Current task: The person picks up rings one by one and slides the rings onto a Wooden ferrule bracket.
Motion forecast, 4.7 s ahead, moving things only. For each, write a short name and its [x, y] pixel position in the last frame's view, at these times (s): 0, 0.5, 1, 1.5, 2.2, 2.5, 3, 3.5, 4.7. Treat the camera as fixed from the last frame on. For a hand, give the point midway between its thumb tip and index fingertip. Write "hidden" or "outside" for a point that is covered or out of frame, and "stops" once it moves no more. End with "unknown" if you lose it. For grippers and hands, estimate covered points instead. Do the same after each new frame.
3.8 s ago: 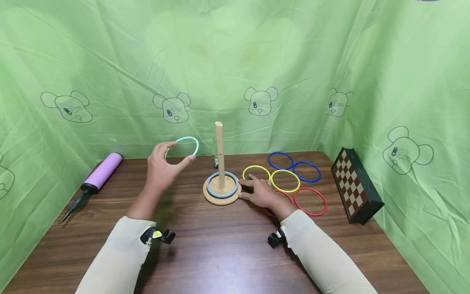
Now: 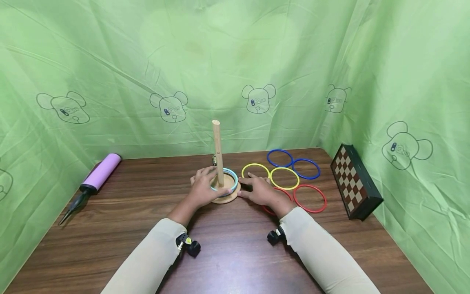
left hand: [224, 180] [224, 181] [222, 179] [209, 188] [208, 191] unknown

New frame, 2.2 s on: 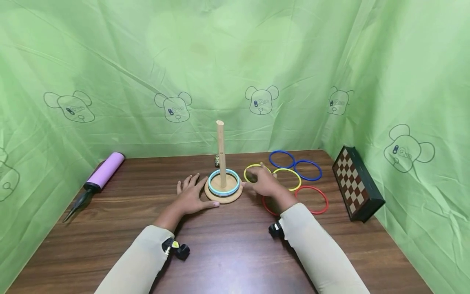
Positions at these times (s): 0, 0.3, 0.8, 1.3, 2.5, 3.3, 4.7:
yellow plastic ring: [258, 174] [258, 174] [258, 174] [257, 174] [253, 168] [252, 148] [227, 130]
right hand: [243, 178] [250, 176] [254, 177] [254, 177] [250, 169] [247, 148] [224, 130]

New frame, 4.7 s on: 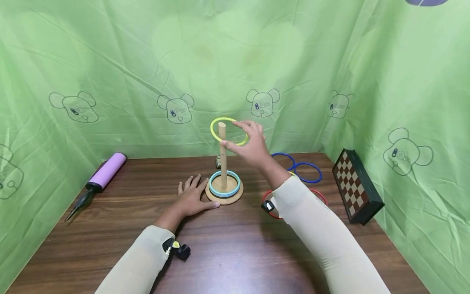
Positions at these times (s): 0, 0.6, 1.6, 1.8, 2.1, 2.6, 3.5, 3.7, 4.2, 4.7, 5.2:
yellow plastic ring: [229, 131] [225, 157] [224, 174] [224, 176] [225, 178] stops
right hand: [226, 132] [222, 157] [222, 175] [222, 177] [223, 180] [223, 181] [223, 182] [223, 182] [223, 181] [234, 184] [248, 188]

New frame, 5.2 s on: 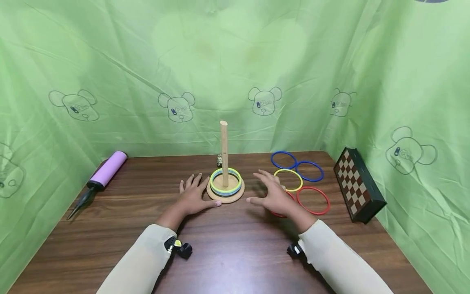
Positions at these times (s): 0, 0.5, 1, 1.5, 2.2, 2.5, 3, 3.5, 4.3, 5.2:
red plastic ring: [281, 203] [281, 203] [281, 203] [281, 203] [281, 203] [279, 203] [279, 203] [276, 193] [266, 173] [257, 150]
right hand: [250, 187] [266, 195] [278, 202] [280, 206] [280, 208] [278, 209] [277, 209] [272, 197] [261, 174] [251, 149]

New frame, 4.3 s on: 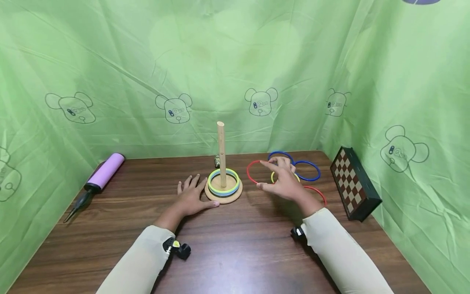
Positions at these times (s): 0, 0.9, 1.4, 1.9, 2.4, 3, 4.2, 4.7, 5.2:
red plastic ring: [264, 173] [254, 150] [250, 131] [235, 124] [225, 140] [222, 162] [223, 177] stops
right hand: [258, 174] [248, 149] [243, 131] [229, 123] [220, 141] [217, 163] [219, 178] stops

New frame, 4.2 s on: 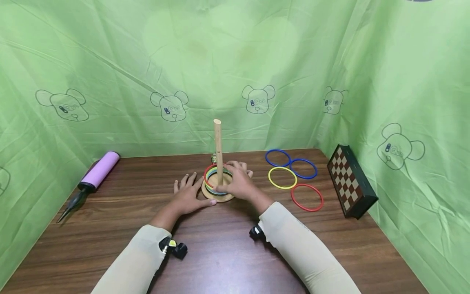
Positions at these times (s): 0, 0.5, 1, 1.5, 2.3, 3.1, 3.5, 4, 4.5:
right hand: [216, 177] [216, 178] [216, 179] [216, 179] [225, 177] [247, 177] [261, 180] [276, 183] [290, 189]

